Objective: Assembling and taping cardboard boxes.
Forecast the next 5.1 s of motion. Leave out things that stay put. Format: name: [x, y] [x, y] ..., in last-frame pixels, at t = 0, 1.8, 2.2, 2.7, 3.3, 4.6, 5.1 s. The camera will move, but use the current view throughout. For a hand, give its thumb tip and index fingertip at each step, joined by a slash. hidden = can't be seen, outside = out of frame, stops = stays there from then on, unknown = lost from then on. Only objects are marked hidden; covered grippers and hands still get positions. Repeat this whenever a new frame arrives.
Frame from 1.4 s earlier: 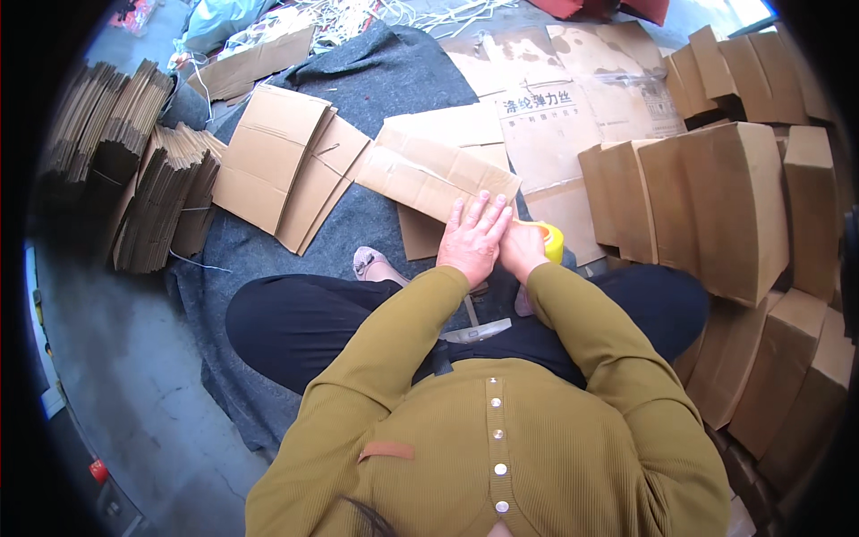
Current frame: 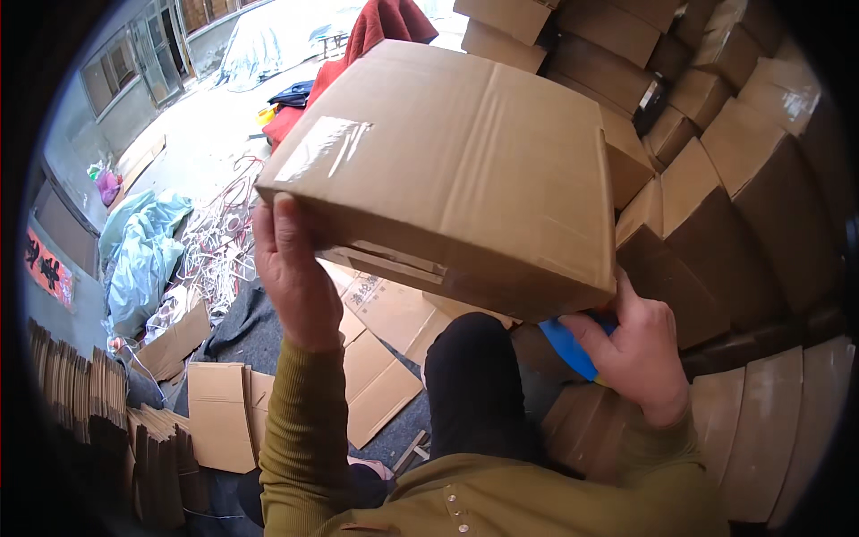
brown cardboard box: [372, 376] [372, 376] [362, 390] [346, 375] stops
blue tape dispenser with tape roll: [577, 345] [390, 292] [407, 293] [383, 298] [392, 378] [377, 356] [377, 366]
left hand: [272, 208]/[290, 181] [456, 462]/[457, 479] [348, 429]/[335, 439] [329, 395]/[326, 394] [343, 399]/[344, 388] [314, 428]/[292, 404] [342, 401]/[340, 396]
right hand: [567, 317]/[596, 248] [407, 246]/[387, 261] [426, 246]/[411, 259] [406, 274]/[399, 272] [335, 394]/[363, 385] [344, 340]/[354, 336] [340, 346]/[352, 342]

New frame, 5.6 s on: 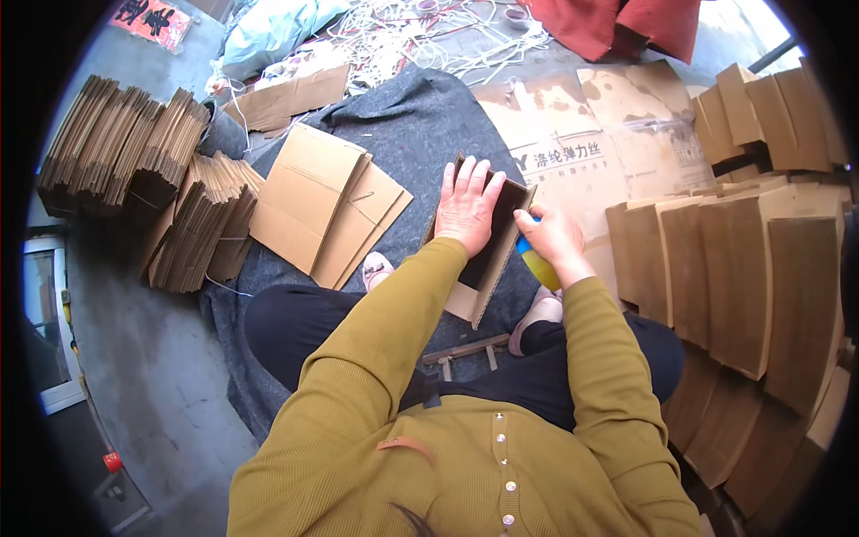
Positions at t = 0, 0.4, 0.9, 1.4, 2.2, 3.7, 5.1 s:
brown cardboard box: [481, 244] [485, 238] [473, 228] [476, 231] [475, 233] [480, 212] [476, 229]
blue tape dispenser with tape roll: [538, 263] [541, 256] [532, 243] [528, 261] [524, 258] [557, 188] [536, 206]
left hand: [488, 207]/[500, 175] [487, 227]/[491, 207] [502, 261]/[472, 218] [484, 257]/[473, 222] [466, 317]/[471, 252] [470, 280]/[471, 265] [445, 176]/[445, 184]
right hand: [518, 214]/[528, 219] [523, 206]/[534, 213] [498, 199]/[522, 205] [498, 224]/[520, 224] [494, 221]/[513, 220] [582, 187]/[586, 155] [547, 201]/[548, 191]

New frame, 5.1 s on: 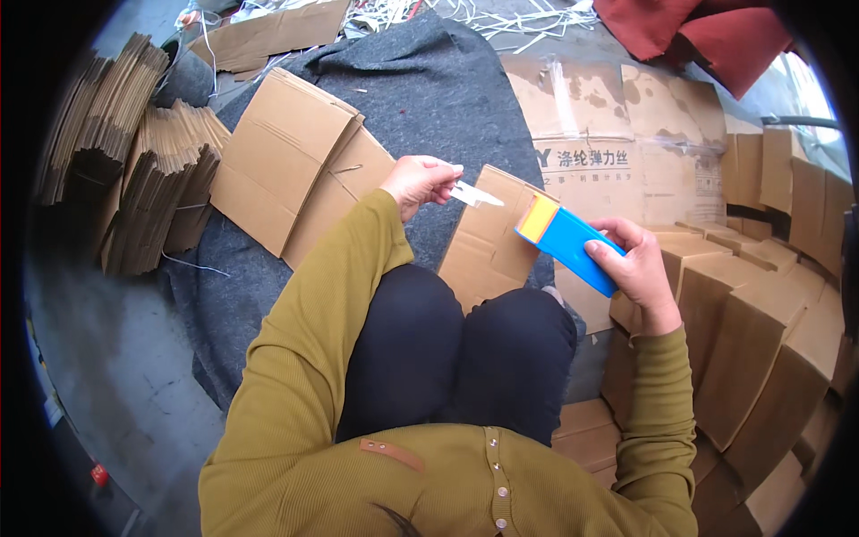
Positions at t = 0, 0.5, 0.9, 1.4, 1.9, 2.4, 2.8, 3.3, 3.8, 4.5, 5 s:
brown cardboard box: [489, 242] [493, 239] [494, 243] [486, 251] [489, 247] [487, 243] [483, 241] [485, 233] [482, 260] stops
blue tape dispenser with tape roll: [573, 244] [569, 242] [567, 242] [564, 244] [636, 285] [567, 248] [569, 254] [587, 257] [648, 372] [547, 378] [529, 338]
left hand: [461, 169]/[458, 178] [470, 182]/[472, 180] [528, 174]/[533, 158] [531, 198]/[542, 196] [533, 197]/[535, 198] [533, 211]/[535, 199] [543, 210]/[535, 199] [481, 113]/[471, 101] [583, 327]/[624, 336] [419, 283]/[425, 288] [409, 252]/[413, 254]
right hand: [589, 245]/[589, 228] [589, 246]/[588, 229] [587, 245]/[586, 228] [582, 252]/[586, 233] [650, 292]/[652, 288] [572, 244]/[587, 245] [535, 227]/[538, 213] [589, 249]/[606, 237] [675, 411]/[684, 342] [565, 386]/[565, 367] [537, 334]/[545, 328]

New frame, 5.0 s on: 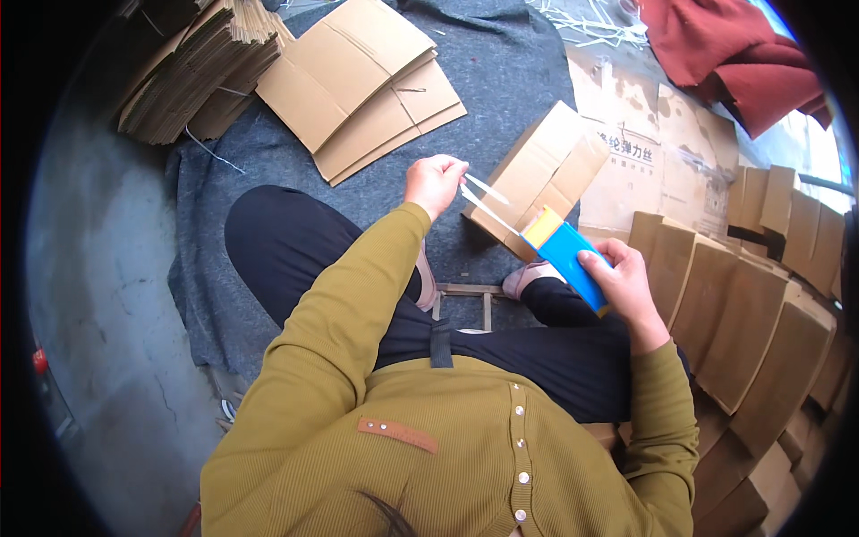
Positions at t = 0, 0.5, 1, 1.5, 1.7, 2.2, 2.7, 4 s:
blue tape dispenser with tape roll: [570, 260] [570, 261] [565, 259] [562, 261] [570, 269] [595, 294] [595, 295] [616, 308]
left hand: [466, 164]/[466, 170] [493, 187]/[491, 192] [449, 192]/[444, 178] [501, 259]/[501, 256] [501, 262]/[499, 260] [494, 255]/[496, 253] [496, 252]/[496, 252] [492, 243]/[509, 236]
right hand: [582, 254]/[585, 256] [580, 256]/[584, 258] [576, 251]/[580, 255] [566, 257]/[575, 264] [579, 266]/[580, 275] [605, 298]/[604, 303] [601, 298]/[603, 303] [625, 311]/[628, 315]

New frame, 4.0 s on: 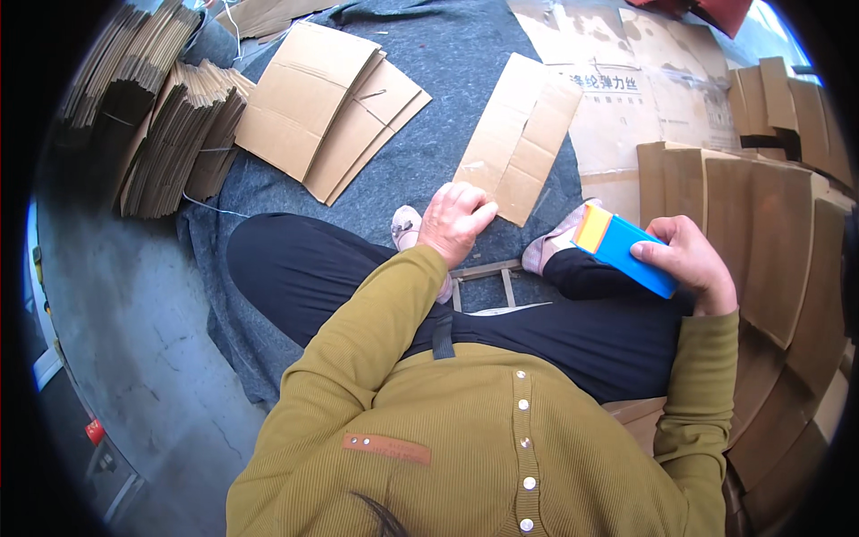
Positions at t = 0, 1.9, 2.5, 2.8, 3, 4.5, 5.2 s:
blue tape dispenser with tape roll: [627, 251] [625, 252] [627, 252] [623, 250] [617, 245] [608, 222] [601, 226]
left hand: [481, 217]/[494, 205] [477, 214]/[484, 210] [479, 218]/[480, 214] [480, 220]/[482, 215] [481, 221]/[484, 214] [474, 208]/[476, 192] [512, 250]/[520, 186]
right hand: [636, 252]/[644, 256] [631, 244]/[641, 259] [632, 241]/[644, 258] [623, 236]/[639, 253] [615, 229]/[634, 242] [554, 208]/[552, 157] [545, 216]/[548, 166]

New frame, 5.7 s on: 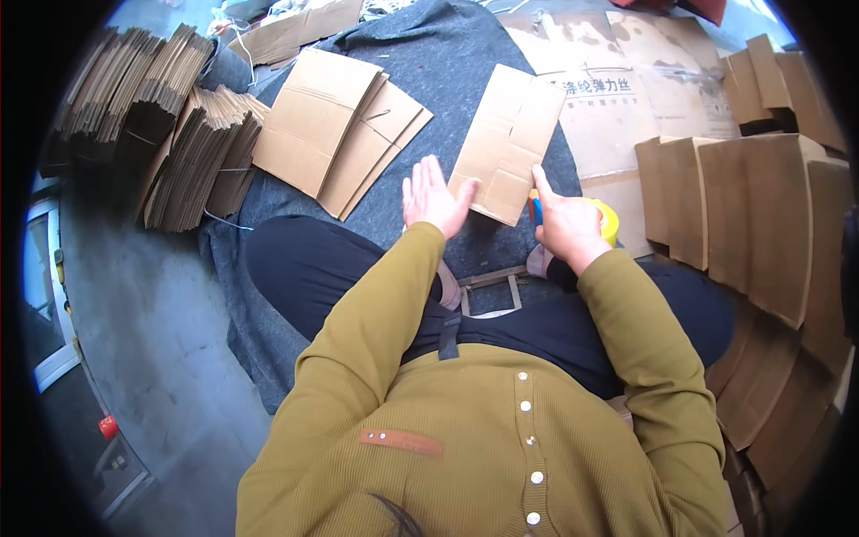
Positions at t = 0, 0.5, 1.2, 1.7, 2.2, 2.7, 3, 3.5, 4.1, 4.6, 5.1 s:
brown cardboard box: [507, 144] [511, 144] [509, 150] [475, 117] [507, 134] [501, 136] [501, 136] [500, 143] [474, 129] stops
blue tape dispenser with tape roll: [591, 219] [580, 240] [573, 242] [608, 193] [645, 127] [649, 155] [639, 154] [618, 176] [629, 136] [592, 178] [572, 187]
left hand: [477, 187]/[438, 154] [530, 156]/[527, 118] [484, 143]/[461, 139] [441, 156]/[458, 149] [533, 181]/[501, 175] [450, 161]/[440, 165] [502, 215]/[513, 210] [522, 204]/[525, 203] [503, 114]/[526, 120] [534, 140]/[547, 151] [436, 97]/[437, 109]
right hand: [552, 225]/[543, 171] [540, 234]/[545, 183] [532, 237]/[546, 188] [554, 187]/[548, 152] [594, 131]/[590, 128] [668, 127]/[661, 115] [641, 130]/[643, 118] [594, 165]/[582, 146] [652, 136]/[645, 111] [610, 177]/[606, 155] [591, 190]/[590, 198]

